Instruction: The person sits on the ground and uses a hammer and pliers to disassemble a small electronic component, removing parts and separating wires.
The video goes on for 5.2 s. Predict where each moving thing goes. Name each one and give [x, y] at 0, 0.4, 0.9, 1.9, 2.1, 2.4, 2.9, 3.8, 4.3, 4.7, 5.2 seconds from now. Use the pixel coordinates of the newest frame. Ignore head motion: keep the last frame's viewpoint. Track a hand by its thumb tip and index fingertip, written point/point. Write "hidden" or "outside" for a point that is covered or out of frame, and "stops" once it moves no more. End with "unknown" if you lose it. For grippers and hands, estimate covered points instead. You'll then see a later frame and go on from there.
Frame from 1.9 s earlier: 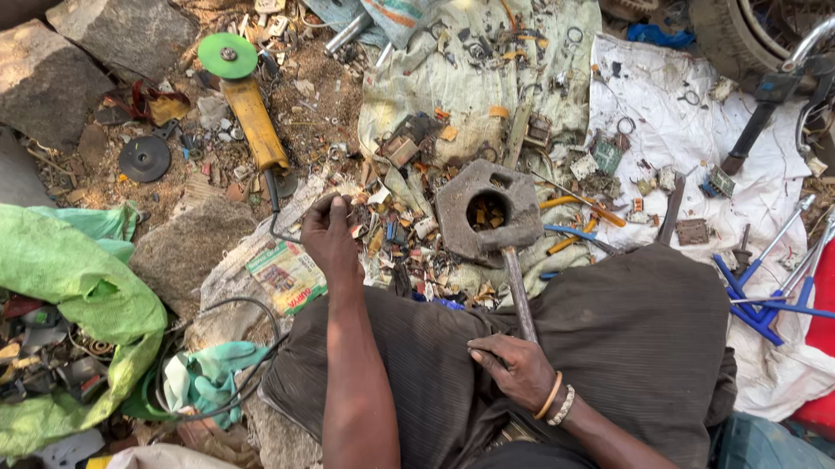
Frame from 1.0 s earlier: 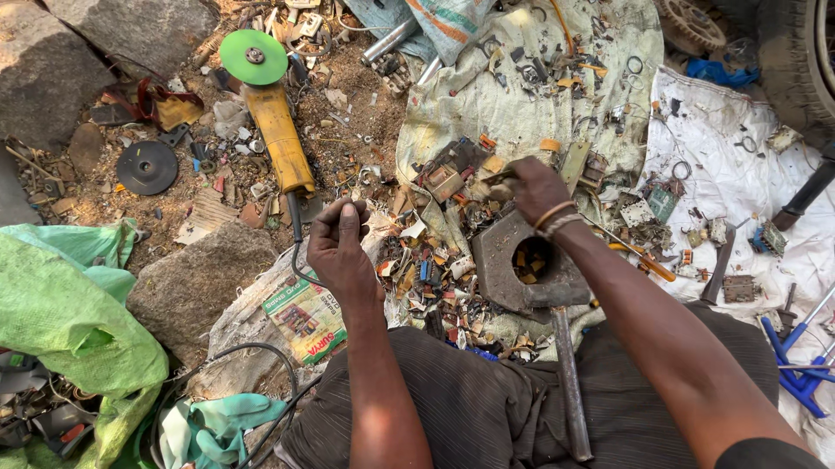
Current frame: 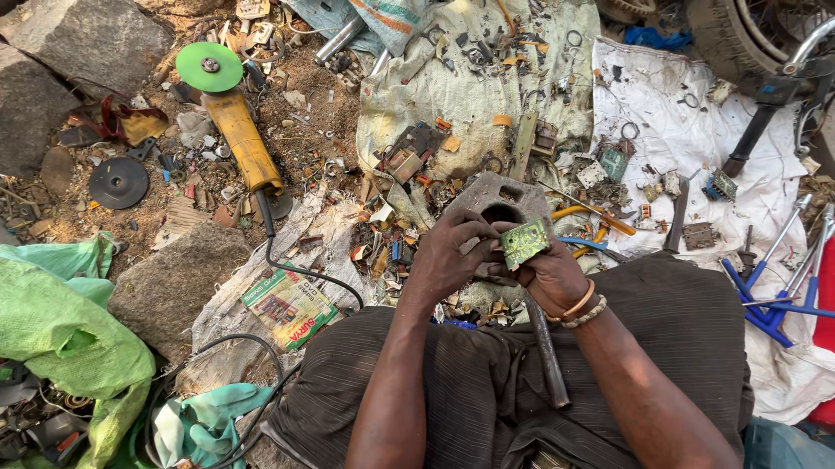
small circuit board with blue transformer: [524, 242] [529, 246] [551, 250] [425, 249] [464, 239] [484, 251] [487, 253] [491, 276] [479, 279] [494, 280] [492, 307]
left hand: [497, 242]/[493, 232] [513, 270]/[507, 256] [492, 243]/[489, 239] [407, 207]/[399, 191] [487, 262]/[473, 224] [492, 243]/[481, 226] [484, 241]/[478, 226] [493, 261]/[482, 250] [472, 244]/[466, 248] [494, 252]/[480, 254] [409, 210]/[422, 216]
right hand: [514, 247]/[499, 224] [513, 260]/[509, 226] [559, 258]/[551, 257] [430, 271]/[433, 235] [491, 243]/[470, 231] [478, 273]/[477, 241] [484, 266]/[479, 243] [483, 287]/[472, 270] [467, 290]/[471, 262] [477, 295]/[475, 268] [468, 321]/[479, 284]

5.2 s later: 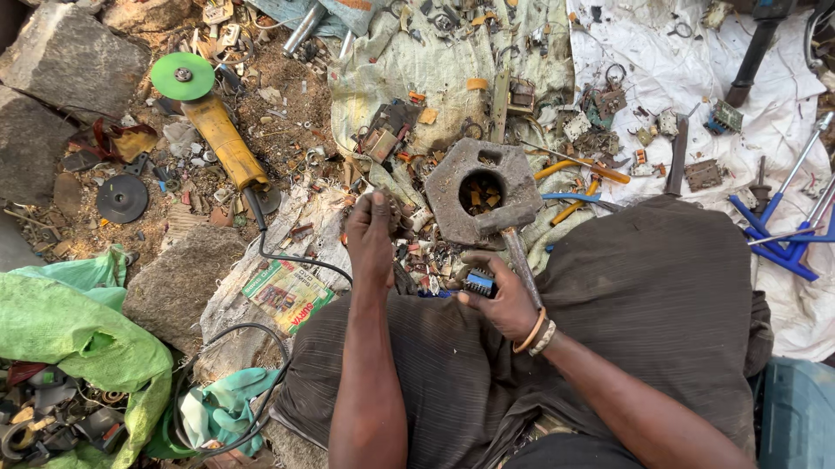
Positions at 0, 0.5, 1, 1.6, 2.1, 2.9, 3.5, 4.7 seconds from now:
small circuit board with blue transformer: [480, 281] [475, 239] [641, 243] [619, 271] [613, 287] [566, 290] [538, 290] [458, 253]
left hand: [382, 196]/[398, 200] [467, 242]/[466, 233] [416, 268]/[411, 262] [374, 233]/[368, 230] [463, 205]/[431, 185] [509, 284]/[499, 266] [524, 304]/[521, 273] [444, 245]/[449, 240]
right hand: [457, 297]/[464, 260] [480, 260]/[475, 246] [645, 207]/[640, 206] [623, 240]/[614, 239] [621, 259]/[604, 249] [567, 307]/[559, 265] [560, 302]/[544, 275] [571, 227]/[582, 213]

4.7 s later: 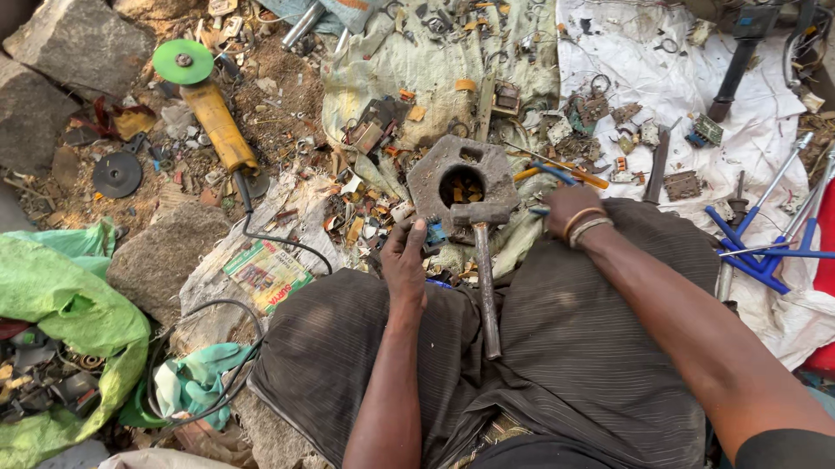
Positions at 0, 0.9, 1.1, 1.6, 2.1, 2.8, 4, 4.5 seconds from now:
small circuit board with blue transformer: [432, 233] [470, 236] [473, 239] [424, 223] [425, 221] [418, 223] [419, 229] [461, 245]
metal-handled hammer: [484, 274] [484, 274] [484, 274] [478, 278] [486, 242] [461, 258] [499, 280] [502, 297]
left hand: [419, 224]/[425, 222] [475, 259]/[462, 225] [475, 259]/[460, 222] [427, 237]/[408, 220] [424, 235]/[414, 216] [423, 233]/[416, 214] [425, 235]/[411, 213] [464, 254]/[456, 232]
right hand: [546, 222]/[558, 209] [480, 255]/[483, 233] [481, 254]/[482, 228] [462, 291]/[484, 282] [481, 269]/[492, 223] [460, 277]/[467, 234] [503, 270]/[490, 255] [473, 262]/[483, 233]

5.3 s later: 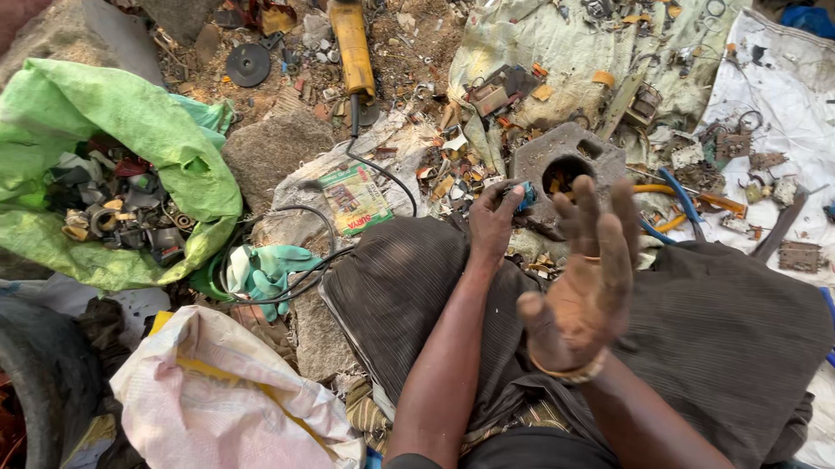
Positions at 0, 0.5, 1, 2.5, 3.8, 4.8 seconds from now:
small circuit board with blue transformer: [522, 195] [534, 214] [575, 222] [565, 234] [502, 192] [489, 188]
left hand: [516, 196]/[517, 189] [529, 202]/[536, 196] [574, 229]/[575, 204] [574, 245]/[568, 224] [502, 187]/[508, 191] [478, 179]/[484, 180]
right hand: [540, 298]/[583, 230] outside [586, 249]/[599, 228] [583, 246]/[583, 236] [535, 283]/[541, 287] [518, 238]/[523, 252]

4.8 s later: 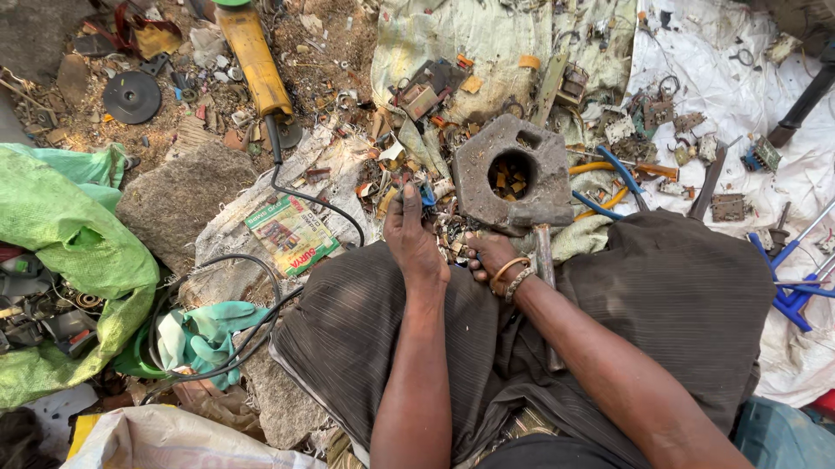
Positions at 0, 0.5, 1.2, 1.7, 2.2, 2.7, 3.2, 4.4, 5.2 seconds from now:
small circuit board with blue transformer: [423, 194] [419, 189] [418, 196] [438, 182] [505, 225] [509, 231] [506, 244] [510, 250] [508, 252]
bunch of small plastic scraps: [470, 250] [475, 249] [585, 186] hidden hidden hidden hidden hidden hidden
left hand: [409, 187]/[415, 186] [403, 187]/[410, 193] [409, 183]/[418, 188] [448, 194]/[435, 178] [504, 233]/[505, 204] [508, 247]/[508, 216] [489, 246]/[494, 234] [488, 261]/[497, 236] [508, 259]/[500, 245]
right hand: [462, 229]/[470, 242] [468, 218]/[462, 228] [608, 155]/[588, 154] [460, 223]/[459, 203] [516, 247]/[517, 216] [517, 249]/[521, 234] [507, 264]/[516, 249] [509, 267]/[516, 252] [513, 257]/[524, 243]

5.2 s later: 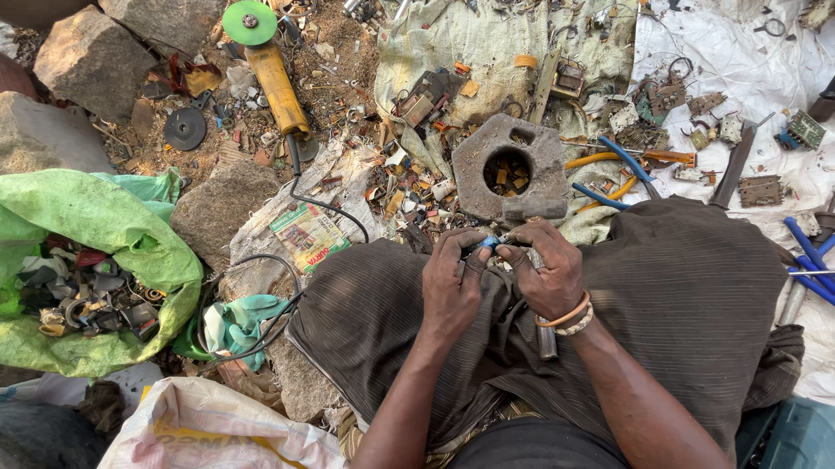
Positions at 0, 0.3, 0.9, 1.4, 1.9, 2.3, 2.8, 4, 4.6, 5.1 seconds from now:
small circuit board with blue transformer: [493, 244] [519, 229] [495, 235] [494, 234] [499, 236] [494, 237] [519, 229] [484, 252] [502, 246] [467, 275]
small blue plastic piece: hidden [452, 239] [460, 255] [454, 255] [441, 251] [450, 257] [429, 240] hidden hidden hidden
left hand: [490, 249]/[484, 237] [447, 231]/[458, 236] [494, 249]/[482, 233] [489, 245]/[479, 221] [465, 241]/[470, 230] [488, 245]/[480, 233] [425, 233]/[429, 231] [485, 270]/[468, 248] [282, 281]/[280, 280] [419, 295]/[400, 261]
right hand: [499, 249]/[511, 236] [526, 230]/[531, 221] [507, 256]/[514, 233] [490, 269]/[505, 226] [528, 233]/[510, 215] [509, 246]/[501, 220] [542, 227]/[510, 214] [505, 264]/[490, 233] [527, 245]/[497, 232] [485, 294]/[478, 249]

